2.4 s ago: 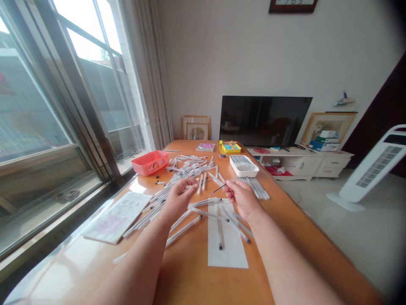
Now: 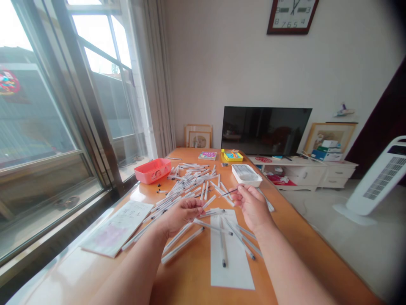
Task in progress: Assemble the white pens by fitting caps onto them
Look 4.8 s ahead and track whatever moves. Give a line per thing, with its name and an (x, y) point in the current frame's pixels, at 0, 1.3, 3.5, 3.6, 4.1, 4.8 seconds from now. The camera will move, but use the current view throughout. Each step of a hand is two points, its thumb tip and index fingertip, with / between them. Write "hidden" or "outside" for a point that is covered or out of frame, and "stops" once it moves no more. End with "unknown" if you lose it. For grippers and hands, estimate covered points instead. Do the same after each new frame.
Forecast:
left hand: (205, 210)/(207, 209) (206, 213)/(209, 212) (203, 200)/(200, 200) (191, 192)/(189, 191) (159, 182)/(157, 182) (158, 196)/(158, 193)
right hand: (239, 186)/(239, 189) (234, 187)/(233, 190) (206, 210)/(206, 211) (209, 211)/(207, 211) (212, 210)/(209, 211) (213, 208)/(211, 211)

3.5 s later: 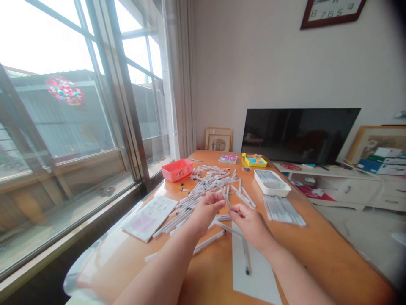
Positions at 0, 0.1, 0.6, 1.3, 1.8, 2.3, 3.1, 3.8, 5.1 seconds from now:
left hand: (228, 201)/(225, 200) (217, 192)/(213, 190) (186, 180)/(184, 179) (182, 193)/(182, 190) (191, 182)/(191, 180) (211, 189)/(210, 186) (212, 193)/(214, 191) (210, 191)/(211, 189) (212, 194)/(210, 190)
right hand: (231, 212)/(229, 213) (233, 212)/(230, 213) (236, 213)/(232, 213) (237, 211)/(235, 214) (239, 209)/(234, 210) (242, 206)/(234, 202) unknown

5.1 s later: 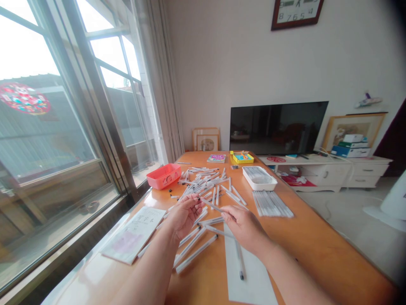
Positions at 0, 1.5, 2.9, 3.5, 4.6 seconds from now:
right hand: (226, 215)/(219, 213) (226, 214)/(220, 212) (226, 207)/(228, 221) stops

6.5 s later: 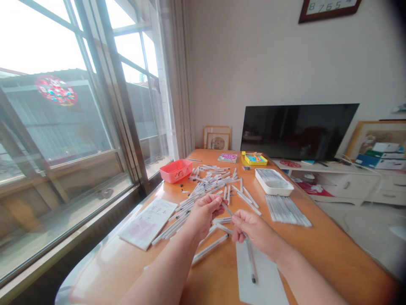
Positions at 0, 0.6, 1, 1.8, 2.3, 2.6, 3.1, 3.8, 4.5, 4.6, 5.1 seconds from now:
white pen barrel: (231, 213) (238, 208) (243, 206) (245, 206) (248, 206) (248, 207) (245, 206) (247, 204) (258, 203) (259, 204) (260, 200)
translucent pen cap: hidden hidden hidden hidden hidden hidden hidden hidden (218, 196) (227, 202) (233, 210)
left hand: (222, 198)/(224, 201) (199, 185)/(201, 187) (190, 191)/(192, 194) (205, 198)/(206, 200) (206, 192)/(206, 195) (201, 209)/(200, 211) unknown
right hand: (234, 215)/(234, 227) (239, 209)/(235, 214) (243, 206)/(240, 211) (245, 205)/(244, 214) (247, 204)/(244, 210) (247, 205)/(243, 209) (246, 206)/(241, 210) (247, 202)/(243, 209) (257, 201)/(257, 202) (263, 199)/(262, 201) (261, 197)/(258, 199)

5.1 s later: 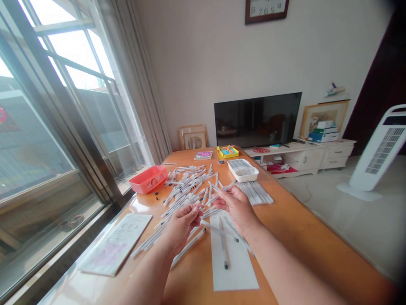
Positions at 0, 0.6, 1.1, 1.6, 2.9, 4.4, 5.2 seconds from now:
white pen barrel: (221, 192) (214, 198) (214, 198) (212, 199) (209, 193) hidden hidden
left hand: (200, 209)/(203, 210) (199, 208)/(201, 212) (198, 208)/(198, 215) (195, 207)/(194, 215) (197, 207)/(196, 210) (195, 205)/(193, 211) (174, 196)/(174, 201)
right hand: (220, 190)/(220, 192) (212, 196)/(214, 198) (211, 197)/(210, 201) (208, 199)/(207, 201) (202, 207)/(200, 212) (254, 197)/(257, 199) (252, 191)/(256, 196)

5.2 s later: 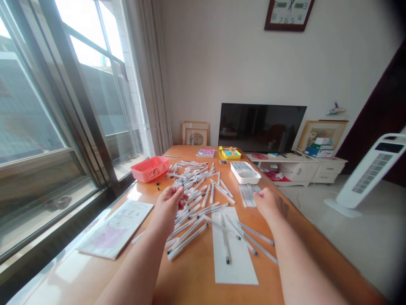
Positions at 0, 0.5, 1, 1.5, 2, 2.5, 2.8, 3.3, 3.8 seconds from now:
thin ink refill: (256, 194) (242, 189) (236, 192) (233, 197) (232, 198) (232, 197) (233, 195) stops
left hand: (186, 188)/(183, 193) (164, 184)/(161, 187) (178, 204)/(178, 204) (183, 214)/(187, 213) (189, 203)/(191, 204) (201, 199)/(203, 201) (207, 198)/(207, 197) (199, 194)/(200, 192) unknown
right hand: (257, 193)/(260, 198) (244, 190)/(247, 196) (237, 194)/(240, 201) (235, 202)/(235, 205) (236, 203)/(235, 207) (235, 200)/(234, 204) (236, 198)/(235, 203) stops

